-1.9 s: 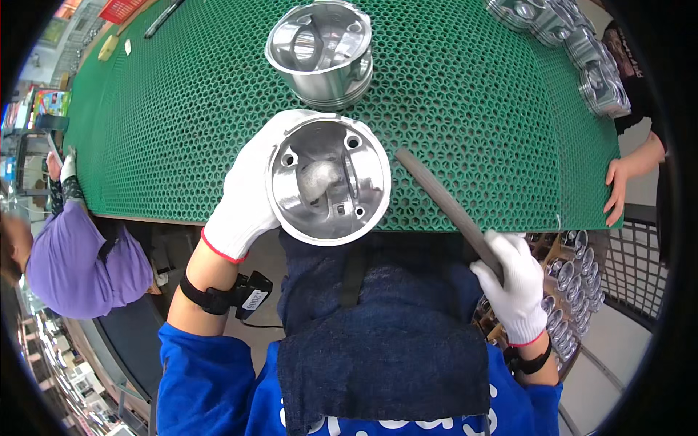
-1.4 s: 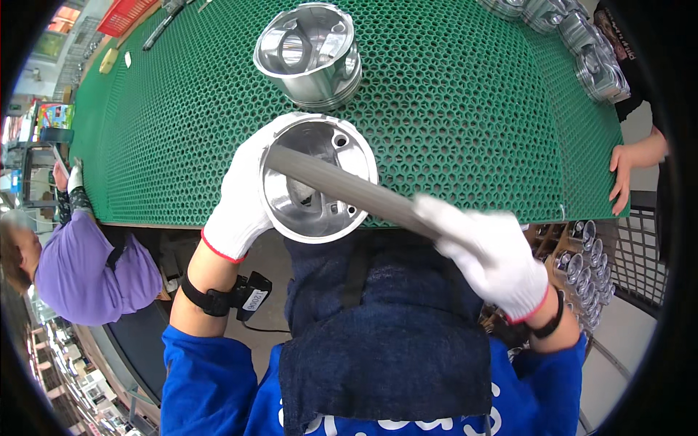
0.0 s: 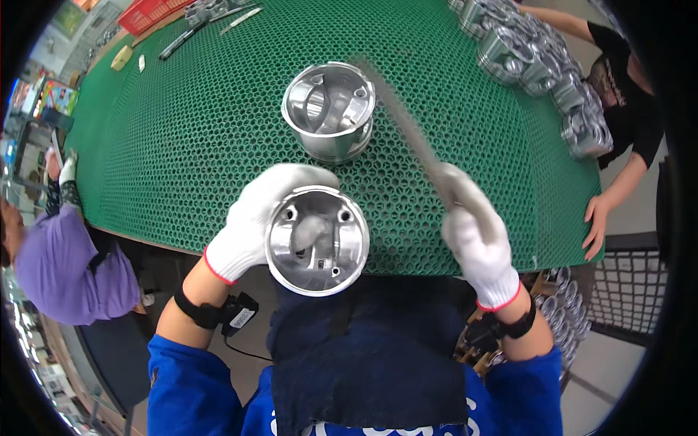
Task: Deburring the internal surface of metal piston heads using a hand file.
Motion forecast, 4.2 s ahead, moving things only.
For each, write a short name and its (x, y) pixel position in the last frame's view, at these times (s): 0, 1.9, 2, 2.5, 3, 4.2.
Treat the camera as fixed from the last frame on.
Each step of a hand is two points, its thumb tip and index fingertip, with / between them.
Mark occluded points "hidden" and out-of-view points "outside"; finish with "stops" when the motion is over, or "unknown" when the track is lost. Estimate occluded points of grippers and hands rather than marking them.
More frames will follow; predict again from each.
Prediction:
long steel hand file: (412, 136) (427, 149) (425, 150) (406, 274) (381, 271) (487, 148)
shiny metal piston head: (316, 240) (335, 226) (335, 228) (337, 236) (336, 241) (335, 244)
left hand: (329, 228)/(327, 184) (313, 181)/(319, 157) (321, 197)/(322, 169) (334, 216)/(328, 179) (337, 232)/(345, 185) (304, 291)/(323, 269)
right hand: (455, 216)/(439, 169) (447, 208)/(442, 165) (448, 212)/(441, 169) (448, 313)/(441, 282) (420, 298)/(406, 265) (495, 208)/(493, 171)

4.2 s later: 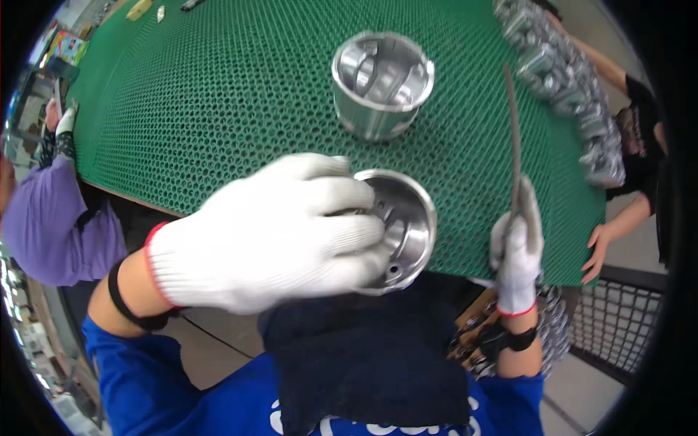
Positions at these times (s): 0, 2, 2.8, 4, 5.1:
long steel hand file: (515, 158) (371, 255) (390, 246) (412, 262) (364, 115)
shiny metal piston head: (387, 231) (151, 64) stops
shiny metal piston head: (382, 85) (329, 198) (347, 227) (349, 200) (354, 206)
left hand: (326, 277)/(352, 255) (319, 168)/(333, 142) (363, 222)/(371, 178) (335, 202)/(350, 144) (373, 208)/(378, 163)
right hand: (516, 217)/(515, 181) (420, 298)/(416, 264) (438, 284)/(430, 246) (456, 305)/(456, 273) (417, 171)/(407, 130)

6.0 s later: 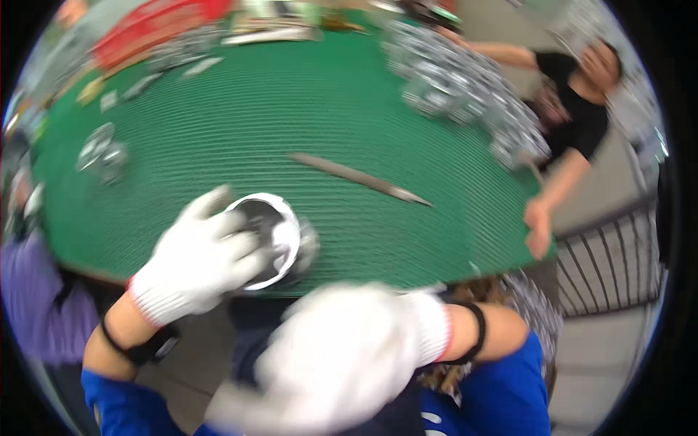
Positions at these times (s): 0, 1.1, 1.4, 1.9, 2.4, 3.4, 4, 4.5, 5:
long steel hand file: (360, 179) (360, 179) (360, 179) (360, 179) (360, 179) (346, 207) (354, 194) (386, 234) (343, 303)
shiny metal piston head: (267, 242) (67, 210) stops
shiny metal piston head: (517, 147) (517, 147) (501, 150) (464, 215) (265, 231) (265, 231) (282, 268) (275, 271) (276, 283)
shiny metal piston head: hidden (530, 146) (525, 150) (469, 158) (233, 170) stops
left hand: (240, 274)/(251, 253) (209, 252)/(195, 227) (202, 254)/(196, 230) (232, 242)/(219, 220) (245, 278)/(217, 193) (234, 274)/(219, 228) (283, 269)/(276, 221) (279, 266)/(275, 224) (288, 270)/(288, 238)
right hand: (265, 318)/(260, 297) (519, 151)/(523, 135) (505, 139)/(508, 127) (471, 187)/(465, 163) (325, 177)/(297, 136) (362, 233)/(365, 210) (409, 231)/(399, 210) (425, 298)/(418, 260) (386, 332)/(367, 307)

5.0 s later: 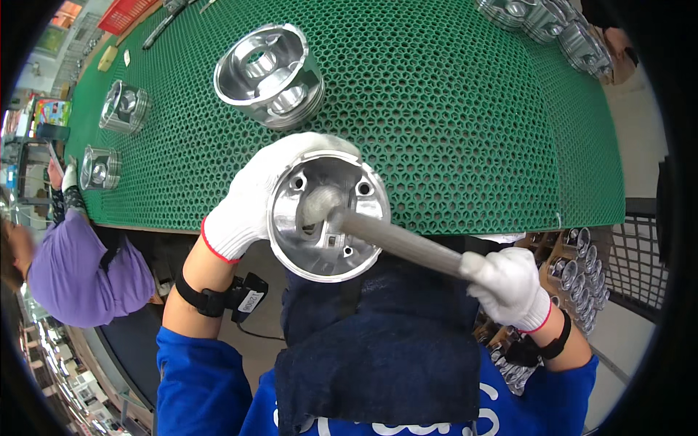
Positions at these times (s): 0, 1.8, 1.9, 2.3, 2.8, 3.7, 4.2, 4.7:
long steel hand file: (412, 246) (490, 106) (491, 103) (490, 112) (391, 223) (292, 132) (436, 132) (408, 207)
shiny metal piston head: (328, 216) (162, 167) (134, 167) stops
shiny metal piston head: (269, 76) (269, 76) (269, 76) (290, 99) (304, 188) (296, 219) (314, 158) (321, 174)
left hand: (344, 199)/(347, 156) (121, 177)/(127, 162) (138, 177)/(105, 170) (300, 140)/(313, 111) (309, 184)/(297, 139) (314, 207)/(316, 162) (327, 221)/(242, 129) (302, 162)/(296, 107)
right hand: (458, 287)/(441, 254) (489, 192)/(489, 157) (493, 189)/(486, 160) (489, 194)/(483, 158) (447, 272)/(429, 230) (372, 192)/(350, 138) (467, 227)/(466, 175) (461, 271)/(452, 230)

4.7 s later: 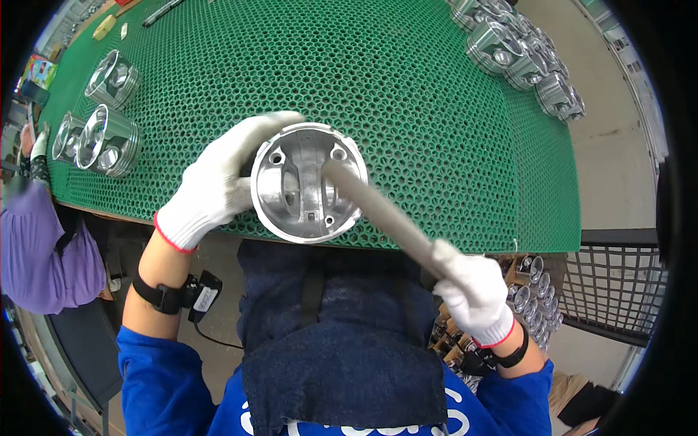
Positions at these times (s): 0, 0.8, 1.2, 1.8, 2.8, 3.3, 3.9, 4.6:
long steel hand file: (390, 220) (344, 232) (338, 176) (426, 118) (440, 126) (439, 128) (437, 127) (433, 128)
shiny metal piston head: (108, 142) (108, 142) (108, 142) (108, 142) (108, 142) (108, 142) (110, 100) (107, 82)
shiny metal piston head: (309, 182) (286, 195) (294, 191) (313, 186) (85, 196) (80, 164) stops
left hand: (290, 167)/(292, 114) (288, 188)/(295, 139) (306, 169)/(306, 141) (274, 174)/(290, 125) (104, 207)/(88, 201) (116, 177)/(103, 162) (144, 114)/(138, 94) (248, 197)/(249, 149)
right hand: (431, 283)/(428, 244) (411, 284)/(392, 245) (394, 238)/(382, 183) (452, 170)/(451, 122) (475, 172)/(472, 145) (477, 177)/(472, 151) (475, 179)/(470, 154) (461, 203)/(458, 174)

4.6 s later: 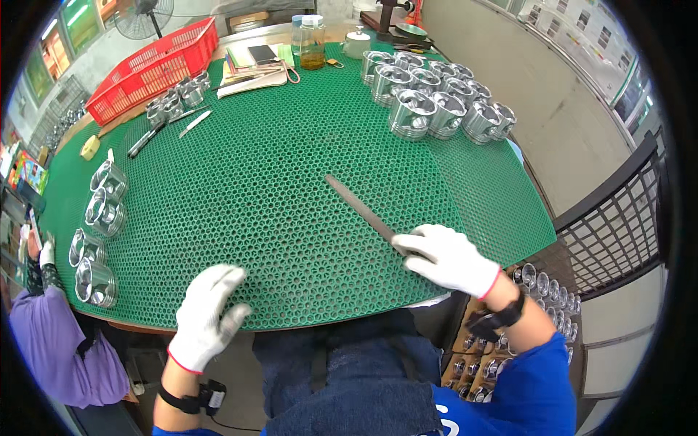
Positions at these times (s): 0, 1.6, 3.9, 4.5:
long steel hand file: (369, 216) (391, 235) (368, 218) (371, 227)
shiny metal piston head: (412, 113) (362, 180) (290, 247) (287, 240)
shiny metal piston head: (445, 114) (346, 139) (268, 185) (268, 185)
left hand: (247, 306)/(239, 273) (248, 276)/(240, 260) (279, 298)/(250, 281) (262, 290)/(243, 259)
right hand: (409, 264)/(401, 243) (357, 151)/(349, 138) (423, 230)/(406, 214) (426, 237)/(414, 221)

